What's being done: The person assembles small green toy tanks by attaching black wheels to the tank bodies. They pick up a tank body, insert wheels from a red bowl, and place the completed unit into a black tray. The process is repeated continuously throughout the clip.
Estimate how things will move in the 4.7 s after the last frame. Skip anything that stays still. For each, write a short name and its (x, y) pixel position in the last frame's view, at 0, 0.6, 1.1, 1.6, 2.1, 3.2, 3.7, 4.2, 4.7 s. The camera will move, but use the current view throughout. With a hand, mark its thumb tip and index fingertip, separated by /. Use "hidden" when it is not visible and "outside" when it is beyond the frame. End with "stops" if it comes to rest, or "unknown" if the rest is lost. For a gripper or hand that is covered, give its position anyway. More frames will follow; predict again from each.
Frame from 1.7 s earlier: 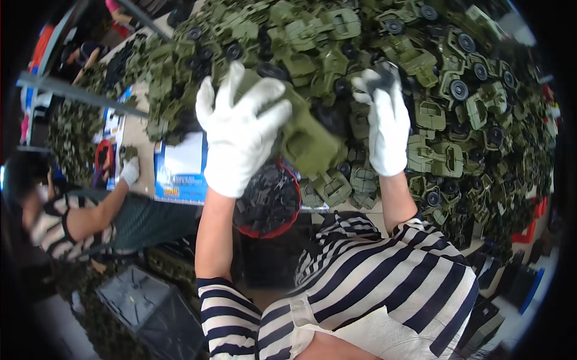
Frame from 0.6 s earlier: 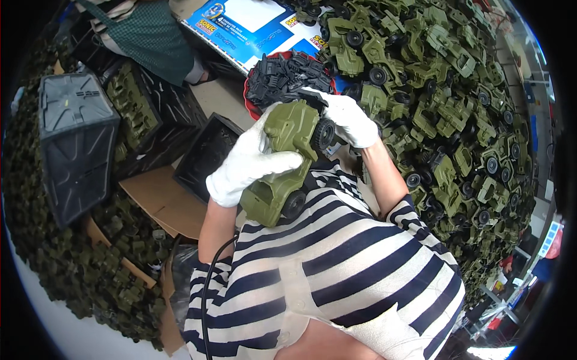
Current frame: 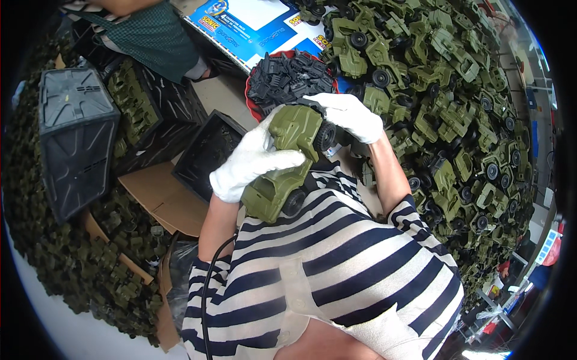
green toy jeep: (285, 162) (272, 165) (269, 177) (237, 177) hidden hidden hidden hidden hidden
green toy jeep: hidden hidden hidden hidden hidden (376, 9) (349, 65) (281, 139) (287, 162)
black plastic grille part: (309, 104) (253, 117) (241, 134) hidden hidden hidden hidden hidden hidden
black plastic grille part: hidden hidden hidden hidden (307, 86) (384, 91) (410, 69) (325, 86) (301, 104)
left hand: (301, 157)/(294, 110) (274, 147)/(245, 112) (238, 145)/(230, 135) (212, 175)/(207, 186) (233, 86)/(228, 83) (392, 13)/outside (374, 93)/(348, 40) (298, 143)/(278, 88) (288, 176)/(276, 118)
right hand: (321, 116)/(304, 100) (271, 133)/(260, 105) (248, 142)/(243, 125) (312, 105)/(314, 95) (299, 91)/(303, 84) (387, 92)/(388, 81) (420, 72)/(410, 57) (320, 103)/(327, 70) (314, 106)/(296, 93)

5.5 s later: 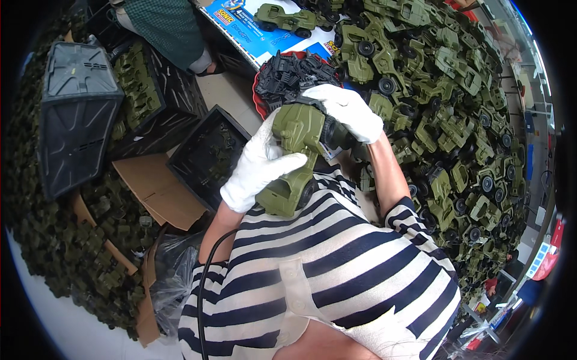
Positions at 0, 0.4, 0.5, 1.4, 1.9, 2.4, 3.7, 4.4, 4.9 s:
green toy jeep: (292, 157) (300, 162) (299, 163) (233, 172) hidden hidden hidden hidden hidden
green toy jeep: (287, 19) (287, 19) (287, 19) (287, 19) (287, 19) (292, 16) (278, 168) (279, 163) (280, 162)
black plastic grille part: (308, 102) (295, 107) (292, 108) hidden hidden hidden hidden hidden hidden
black plastic grille part: hidden hidden hidden hidden (301, 83) (324, 86) (283, 107) (283, 101) (283, 102)
left hand: (301, 158)/(290, 112) (307, 159)/(271, 103) (300, 154)/(273, 100) (207, 178)/(212, 192) (220, 99)/(214, 97) (287, 37)/(300, 12) (288, 154)/(274, 127) (289, 150)/(271, 121) (291, 147)/(274, 119)
right hand: (322, 109)/(306, 96) (300, 143)/(290, 99) (296, 143)/(290, 100) (306, 109)/(305, 100) (296, 88)/(309, 76) (320, 85)/(320, 82) (299, 108)/(280, 105) (299, 102)/(277, 98) (298, 104)/(280, 100)

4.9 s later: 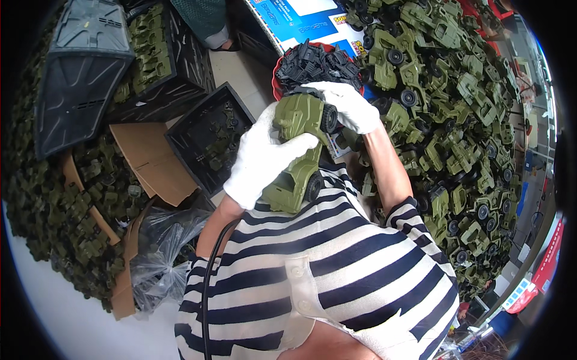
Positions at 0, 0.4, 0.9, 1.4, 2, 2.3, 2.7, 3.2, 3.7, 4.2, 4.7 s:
green toy jeep: (297, 153) (300, 155) (294, 166) (283, 143) (218, 155) (215, 164) hidden hidden hidden hidden hidden
green toy jeep: (412, 81) (412, 81) (412, 81) (412, 81) (412, 81) (412, 81) (412, 81) (412, 81) (434, 81) (373, 109) (342, 105)
black plastic grille part: (307, 92) (303, 101) (297, 115) (295, 88) hidden hidden hidden hidden hidden hidden hidden
black plastic grille part: hidden hidden hidden hidden hidden hidden hidden (360, 92) (368, 97) (365, 96) (371, 84)
left hand: (310, 140)/(296, 108) (314, 157)/(275, 94) (293, 169)/(288, 103) (290, 150)/(258, 106) (221, 161)/(226, 143) (214, 165)/(207, 159) (232, 99)/(229, 93) (396, 71)/(412, 57) (413, 79)/(443, 82) (348, 110)/(379, 113) (321, 114)/(314, 86)
right hand: (323, 97)/(303, 89) (323, 95)/(298, 92) (297, 177)/(300, 106) (279, 128)/(294, 87) (331, 111)/(337, 97) (337, 115)/(341, 101) (327, 110)/(328, 100) (358, 92)/(359, 89) (365, 102)/(368, 93) (372, 97)/(364, 86) (365, 86)/(358, 83)

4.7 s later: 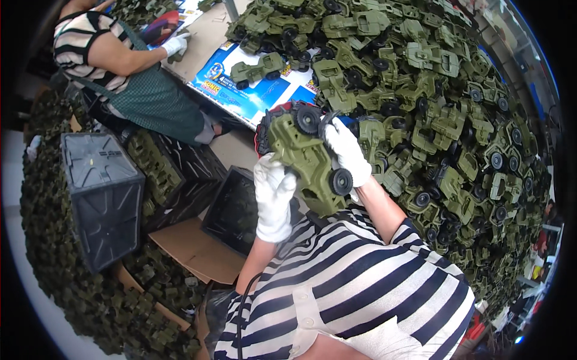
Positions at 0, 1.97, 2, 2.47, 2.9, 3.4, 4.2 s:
green toy jeep: (308, 160) (306, 212) (305, 213) (298, 222) (263, 221) hidden hidden
black plastic grille part: (326, 124) (297, 165) (294, 166) (284, 180) hidden hidden hidden
left hand: (294, 177)/(279, 158) (315, 203)/(278, 159) (308, 208)/(279, 158) (276, 188)/(276, 172) (268, 218)/(250, 204) (253, 203)/(248, 201) (251, 82)/(224, 72)
right hand: (322, 131)/(317, 130) (309, 150)/(292, 156) (307, 153)/(291, 157) (292, 189)/(284, 170) (259, 192)/(257, 168) (323, 168)/(327, 145) (322, 159)/(323, 143)

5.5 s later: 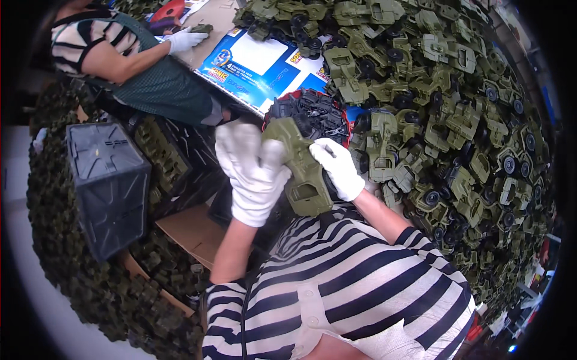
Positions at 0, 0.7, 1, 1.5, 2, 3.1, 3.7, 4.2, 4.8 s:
green toy jeep: (298, 166) (276, 184) (228, 218) (286, 235) hidden (270, 246) (309, 207) (318, 198) (311, 219)
black plastic grille part: hidden hidden hidden (245, 165) (245, 165) (254, 206) (310, 160) (310, 158) (286, 190)
left hand: (287, 161)/(277, 137) (255, 178)/(267, 160) (210, 215)/(224, 196) (279, 229)/(280, 225) (296, 234)/(302, 230) (268, 243)/(256, 216) (320, 199)/(300, 166) (331, 195)/(286, 156) (303, 197)/(281, 172)
right hand: (313, 150)/(309, 148) (327, 143)/(322, 136) (332, 141)/(330, 130) (308, 192)/(310, 190) (279, 143)/(280, 137) (272, 199)/(265, 190) (326, 157)/(305, 150) (325, 143)/(305, 151) (300, 186)/(293, 166)

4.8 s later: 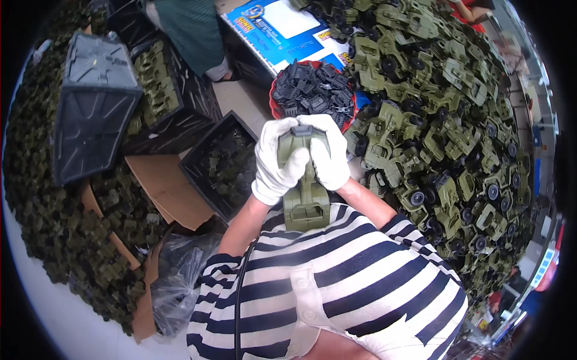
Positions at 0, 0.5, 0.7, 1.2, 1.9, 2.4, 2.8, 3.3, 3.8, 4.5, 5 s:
green toy jeep: (305, 180) (243, 181) (238, 180) hidden hidden hidden hidden hidden hidden hidden hidden
green toy jeep: (367, 63) (367, 63) (367, 63) (369, 63) (283, 168) (267, 162) (244, 164) (278, 166) (290, 165) (300, 171) (299, 174)
black plastic grille part: hidden hidden hidden hidden hidden hidden hidden hidden (314, 114) (309, 118) (294, 123)
left hand: (311, 150)/(293, 120) (248, 174)/(238, 168) (232, 178)/(226, 183) (277, 87)/(277, 80) (294, 174)/(293, 119) (274, 157)/(263, 123) (250, 154)/(258, 142) (268, 158)/(288, 155) (301, 162)/(292, 119) (317, 164)/(298, 127) (299, 167)/(279, 115)
right hand: (309, 140)/(307, 118) (270, 151)/(272, 131) (310, 143)/(310, 133) (357, 81)/(383, 73) (324, 115)/(313, 96) (324, 77)/(328, 71) (326, 123)/(317, 118) (322, 127)/(308, 116) (330, 125)/(315, 110) (325, 122)/(308, 114) (310, 118)/(292, 112)

